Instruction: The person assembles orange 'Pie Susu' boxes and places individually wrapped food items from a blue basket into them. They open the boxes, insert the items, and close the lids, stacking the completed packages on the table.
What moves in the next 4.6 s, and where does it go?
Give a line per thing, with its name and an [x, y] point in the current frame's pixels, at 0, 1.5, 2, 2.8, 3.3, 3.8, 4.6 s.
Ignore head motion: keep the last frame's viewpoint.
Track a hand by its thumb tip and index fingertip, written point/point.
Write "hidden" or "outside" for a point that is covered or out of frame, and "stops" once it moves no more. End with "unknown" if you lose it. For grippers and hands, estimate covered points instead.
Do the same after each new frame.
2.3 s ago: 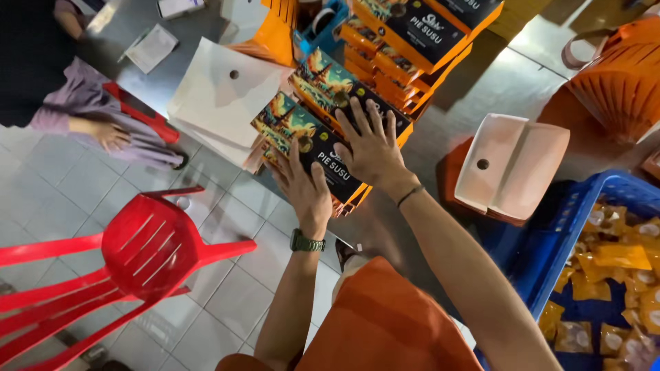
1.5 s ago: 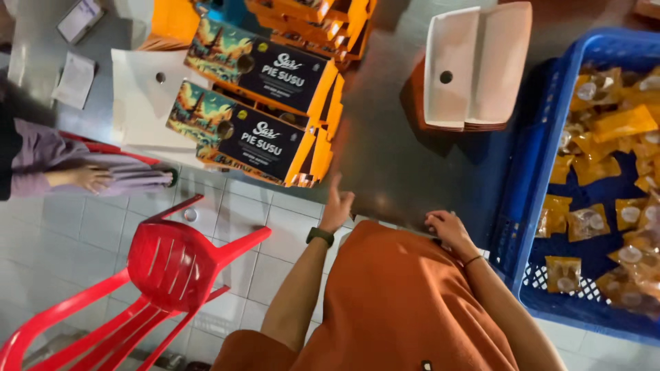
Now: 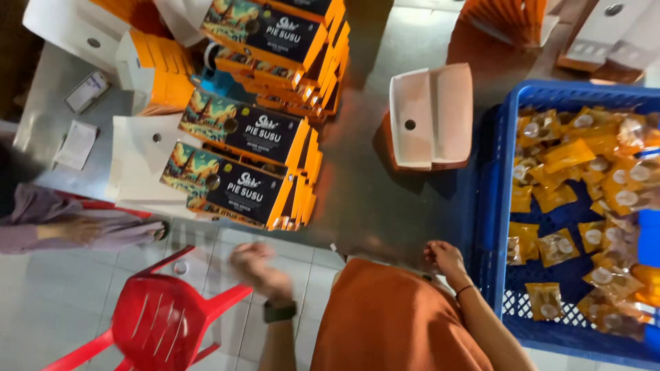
stack of closed Pie Susu boxes: [245, 160] [247, 179] [294, 183] [388, 125] [382, 97] [395, 58] [355, 9]
nested stack of open empty boxes: [431, 118] [443, 225] [443, 211] stops
left hand: [249, 265]/[270, 265] [227, 224]/[221, 211] [267, 229]/[264, 211] [312, 152]/[317, 152] [327, 166]/[323, 166] [326, 167]/[320, 171] outside
right hand: [429, 248]/[425, 247] [407, 273]/[413, 265] [358, 265]/[357, 263] [365, 195]/[352, 195] [377, 191]/[374, 187] [388, 155]/[390, 151] [403, 154]/[406, 150]

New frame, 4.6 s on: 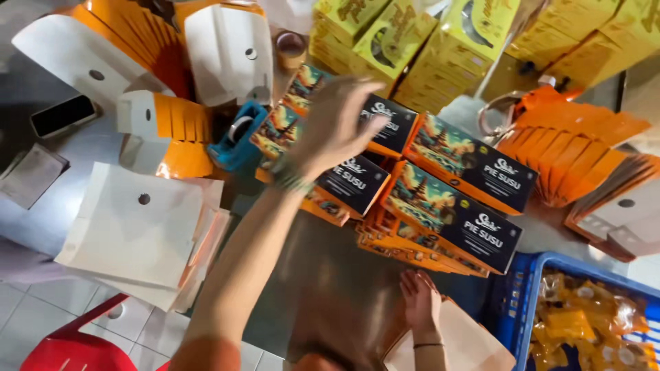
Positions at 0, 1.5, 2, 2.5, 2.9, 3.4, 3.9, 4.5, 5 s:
stack of closed Pie Susu boxes: [454, 201] [469, 202] [449, 160] [412, 147] stops
stack of closed Pie Susu boxes: [335, 155] [341, 150] [320, 106] [297, 94] stops
nested stack of open empty boxes: [459, 342] [459, 342] [459, 342] [459, 342] [447, 366] [450, 338] [474, 365] outside [424, 370]
left hand: [383, 121]/[379, 89] [302, 203]/[291, 204] [287, 166]/[284, 174] [284, 261]/[288, 254] [372, 348]/[371, 344] [392, 333]/[378, 318] [429, 361]/[390, 327] [407, 336]/[387, 308] [393, 327]/[387, 308]
right hand: [421, 279]/[423, 273] [447, 268]/[454, 247] [457, 211]/[452, 207] [469, 302]/[471, 294] [385, 366]/[394, 343] [409, 356]/[412, 355] [429, 369]/[427, 369] [435, 368]/[437, 368] [447, 362]/[446, 366]

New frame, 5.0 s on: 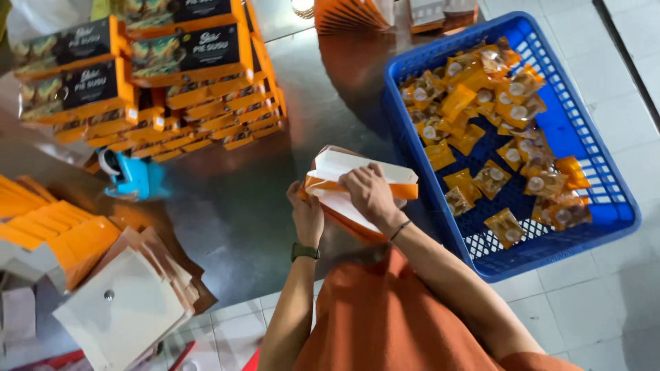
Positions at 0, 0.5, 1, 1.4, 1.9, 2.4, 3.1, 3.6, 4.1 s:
nested stack of open empty boxes: [345, 211] [268, 172] stops
orange Pie Susu box: [363, 173] [375, 173] [385, 203] [385, 193] [385, 193] [385, 193] [385, 193] [380, 210] [377, 195]
bunch of orange wrapped pies: hidden hidden hidden hidden [434, 183] [423, 171] [382, 203] [362, 235] [356, 225]
left hand: [311, 203]/[299, 194] [255, 220]/[247, 226] [277, 245]/[268, 244] [419, 184]/[421, 175] [434, 185]/[428, 167] [431, 158]/[425, 141] [360, 186]/[385, 195] [346, 236]/[338, 229] [375, 242]/[367, 223]
right hand: [339, 189]/[346, 193] [372, 223]/[367, 223] [422, 228]/[416, 227] [452, 219]/[462, 195] [467, 166]/[466, 167] [439, 145]/[439, 142] [397, 193]/[401, 190] [365, 235]/[375, 235] [387, 220]/[385, 216]

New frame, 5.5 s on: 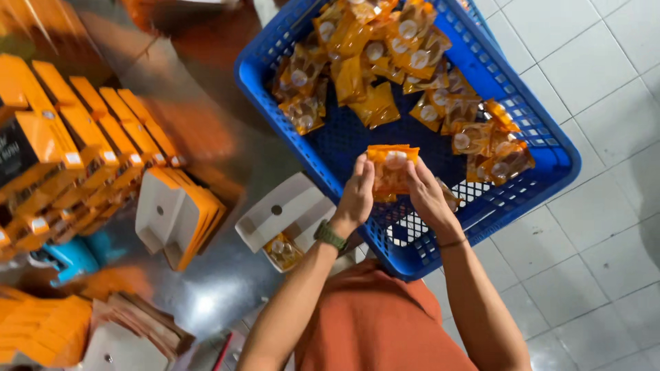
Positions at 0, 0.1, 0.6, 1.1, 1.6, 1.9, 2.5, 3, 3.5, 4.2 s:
bunch of orange wrapped pies: [283, 250] [283, 250] [283, 250] [278, 249] [273, 247] [270, 246] [275, 253] [275, 253] [275, 253] [276, 244]
bunch of orange wrapped pies: [391, 170] [372, 181] [283, 251] [270, 258] [306, 235] [298, 230] [297, 236] stops
bunch of orange wrapped pies: [447, 196] [447, 196] [447, 196] [447, 196] [447, 196] [447, 196] [434, 197] [436, 165] [354, 193] [320, 216]
left hand: [375, 164]/[376, 154] [348, 183]/[362, 162] [252, 261]/[272, 266] [239, 269]/[258, 259] [298, 257]/[284, 236] [306, 251]/[292, 233] [402, 202]/[385, 179] [388, 190]/[370, 170] [331, 203]/[336, 177] [291, 257]/[271, 242]
right hand: [399, 164]/[395, 158] [393, 176]/[388, 161] [287, 254]/[286, 240] [284, 250]/[288, 233] [320, 242]/[324, 223] [313, 242]/[314, 235] [431, 210]/[445, 197] [435, 178]/[455, 154] [378, 205]/[384, 203] [320, 215]/[327, 204]

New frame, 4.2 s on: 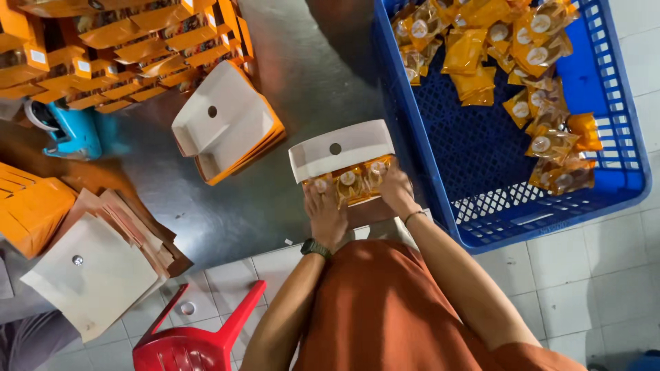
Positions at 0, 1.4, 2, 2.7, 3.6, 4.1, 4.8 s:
nested stack of open empty boxes: [226, 123] [226, 123] [226, 123] [260, 136] [306, 82] stops
orange Pie Susu box: [343, 165] [327, 194] [343, 198] [243, 228] [216, 214] stops
bunch of orange wrapped pies: hidden hidden hidden hidden [471, 85] [482, 81] [483, 132]
left hand: [346, 202]/[329, 181] [301, 205]/[296, 188] [334, 191]/[332, 175] [270, 239]/[225, 245] [268, 212]/[239, 209] [356, 174]/[357, 169] [407, 76]/[401, 66]
right hand: [381, 172]/[389, 164] [366, 200]/[356, 171] [363, 221]/[351, 177] [309, 157]/[302, 153] [368, 214]/[360, 208] [466, 96]/[485, 83] [481, 144]/[487, 136]

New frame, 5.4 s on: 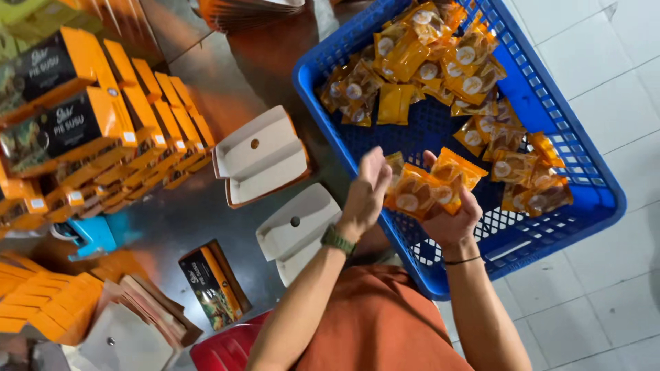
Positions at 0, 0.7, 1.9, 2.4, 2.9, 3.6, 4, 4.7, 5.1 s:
orange Pie Susu box: [299, 229] [299, 229] [317, 231] [311, 235] [308, 234] [298, 235] stops
bunch of orange wrapped pies: [431, 185] [331, 220] [321, 256] [322, 250] [321, 239] [310, 245] stops
bunch of orange wrapped pies: hidden hidden hidden hidden hidden [521, 174] [465, 188] [409, 190] [320, 239]
left hand: [393, 176]/[384, 155] [304, 244]/[302, 233] [282, 274]/[279, 269] [288, 275]/[272, 269] [326, 264]/[318, 249] [392, 216]/[388, 203] [392, 181]/[373, 167] [386, 181]/[390, 174] [318, 238]/[308, 231]
right hand: [460, 198]/[440, 164] [347, 225]/[347, 209] [308, 263]/[322, 240] [312, 256]/[326, 236] [326, 267]/[338, 248] [499, 174]/[549, 170] [475, 197]/[473, 190] [434, 186]/[426, 186] [331, 253]/[344, 220]

